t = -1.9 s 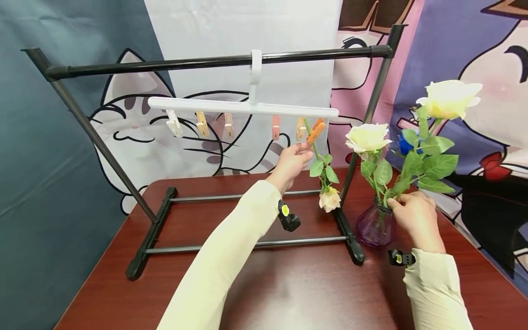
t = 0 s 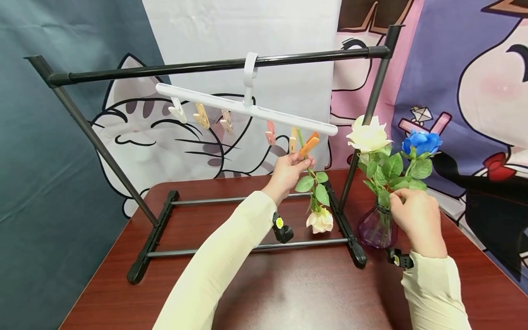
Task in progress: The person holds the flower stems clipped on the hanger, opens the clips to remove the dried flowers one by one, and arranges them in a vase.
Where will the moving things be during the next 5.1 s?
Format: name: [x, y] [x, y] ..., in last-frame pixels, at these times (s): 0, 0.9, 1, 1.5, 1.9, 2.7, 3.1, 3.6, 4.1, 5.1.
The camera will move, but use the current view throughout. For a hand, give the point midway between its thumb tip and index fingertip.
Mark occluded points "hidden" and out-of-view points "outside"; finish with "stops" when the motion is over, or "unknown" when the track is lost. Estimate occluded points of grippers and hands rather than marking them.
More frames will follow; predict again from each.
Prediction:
peach rose with leafy stem: [314, 191] [316, 195] [314, 195] [306, 201] [305, 203] [247, 190] [245, 190] [249, 191] [342, 149] [435, 155]
orange clothespin: [309, 145] [309, 149] [307, 149] [311, 145] [317, 143] [323, 141] stops
left hand: [312, 159] [312, 164] [313, 164] [306, 169] [307, 176] [301, 192] [300, 199] [307, 206] [320, 205] [285, 200]
right hand: [395, 196] [312, 143] [307, 138] [312, 130] [314, 135] [314, 180] [316, 205] [326, 217] [373, 187] [400, 202]

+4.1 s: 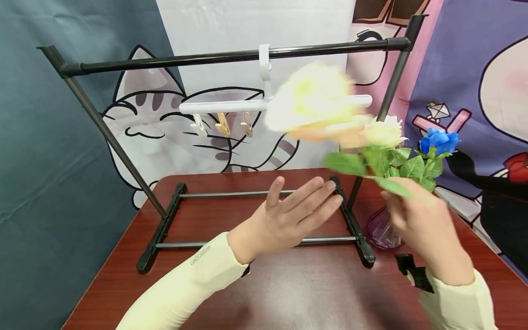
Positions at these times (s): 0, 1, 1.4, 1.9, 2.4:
peach rose with leafy stem: [355, 147] [453, 154] [405, 157] [403, 160] [419, 175]
left hand: [330, 204] [294, 198] stops
right hand: [386, 187] [413, 202] [406, 208] [407, 210] [416, 208]

